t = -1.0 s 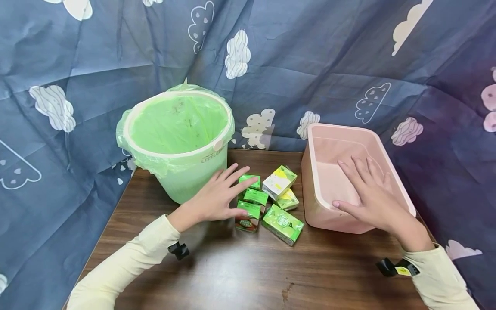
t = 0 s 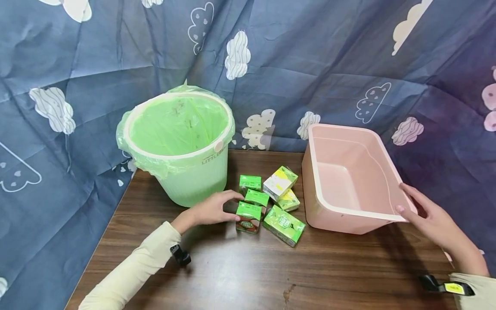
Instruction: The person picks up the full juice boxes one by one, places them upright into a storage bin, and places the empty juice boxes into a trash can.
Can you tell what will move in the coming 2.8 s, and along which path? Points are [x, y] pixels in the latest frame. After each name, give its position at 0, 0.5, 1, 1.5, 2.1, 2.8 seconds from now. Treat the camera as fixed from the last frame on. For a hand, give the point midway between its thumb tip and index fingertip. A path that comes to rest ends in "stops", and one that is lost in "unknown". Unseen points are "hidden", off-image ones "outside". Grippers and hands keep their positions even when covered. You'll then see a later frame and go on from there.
green and red juice box: [249, 217] [248, 217] [248, 217] [248, 207] [272, 179] [312, 148]
left hand: [251, 209] [251, 211] [251, 209] [250, 195] [272, 166] [312, 132]
right hand: [408, 195] [411, 200] [411, 200] [411, 200] [407, 204] [406, 205]

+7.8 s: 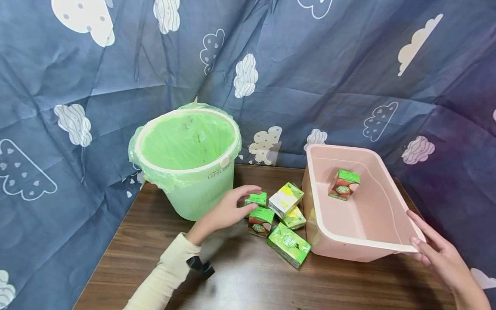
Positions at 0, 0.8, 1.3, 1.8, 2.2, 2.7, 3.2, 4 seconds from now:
green and red juice box: [261, 222] [261, 222] [261, 222] [260, 220] [255, 217] [257, 215] [264, 219] [289, 218]
left hand: [268, 197] [265, 213] [268, 215] [265, 215] [258, 212] [259, 209] [264, 210] [285, 205]

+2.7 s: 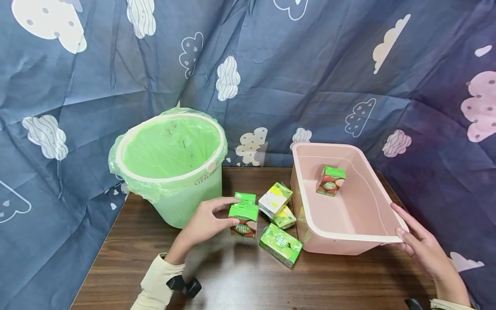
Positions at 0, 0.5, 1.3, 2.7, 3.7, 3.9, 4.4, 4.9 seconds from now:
green and red juice box: [243, 220] [249, 223] [269, 219] [335, 185] [332, 193] [332, 198] [338, 195] [339, 193]
left hand: [248, 211] [254, 212] [274, 206] [347, 172] [334, 185] [334, 188] [340, 188] [341, 187]

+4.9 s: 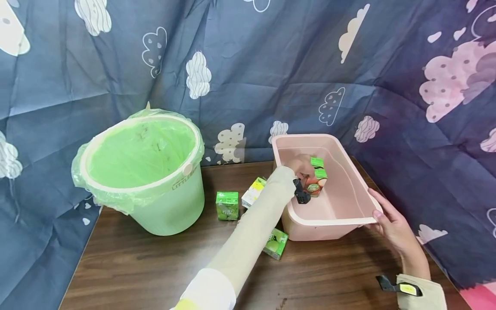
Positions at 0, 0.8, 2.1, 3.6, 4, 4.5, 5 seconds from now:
green juice box: [227, 206] [227, 206] [225, 207] [223, 204] [231, 194] [258, 179] [299, 163]
left hand: [319, 176] [314, 152] [235, 196] [233, 196] [241, 186] [269, 166] [310, 148]

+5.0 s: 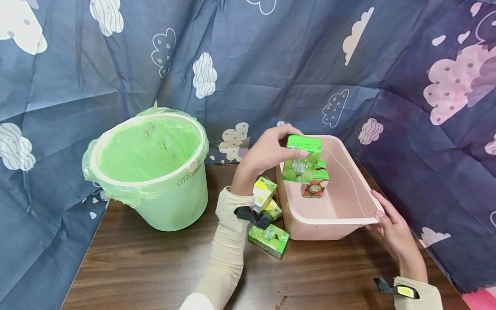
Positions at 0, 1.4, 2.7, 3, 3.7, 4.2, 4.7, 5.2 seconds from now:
green juice box: [301, 159] [334, 191] [327, 197] [327, 197] [314, 197] stops
left hand: [313, 147] [345, 179] [335, 192] [335, 194] [339, 164] [283, 179] [207, 213] [93, 162]

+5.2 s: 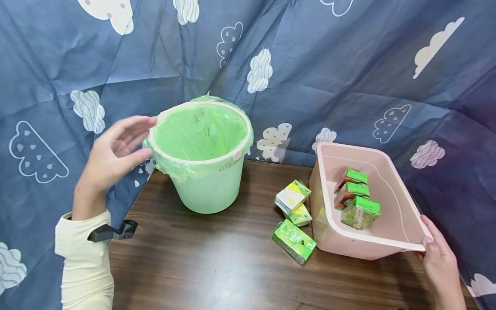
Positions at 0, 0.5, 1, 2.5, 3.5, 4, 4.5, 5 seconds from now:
green trash can with liner: [201, 155] [201, 155] [204, 157] [221, 158] stops
green juice box: [295, 241] [295, 241] [295, 241] [295, 241] [295, 241] [304, 247] [306, 248] [307, 252]
left hand: [160, 139] [154, 130] [169, 137] [186, 137] stops
right hand: [432, 227] [433, 214] [434, 212] [471, 256] [336, 254] [315, 245] stops

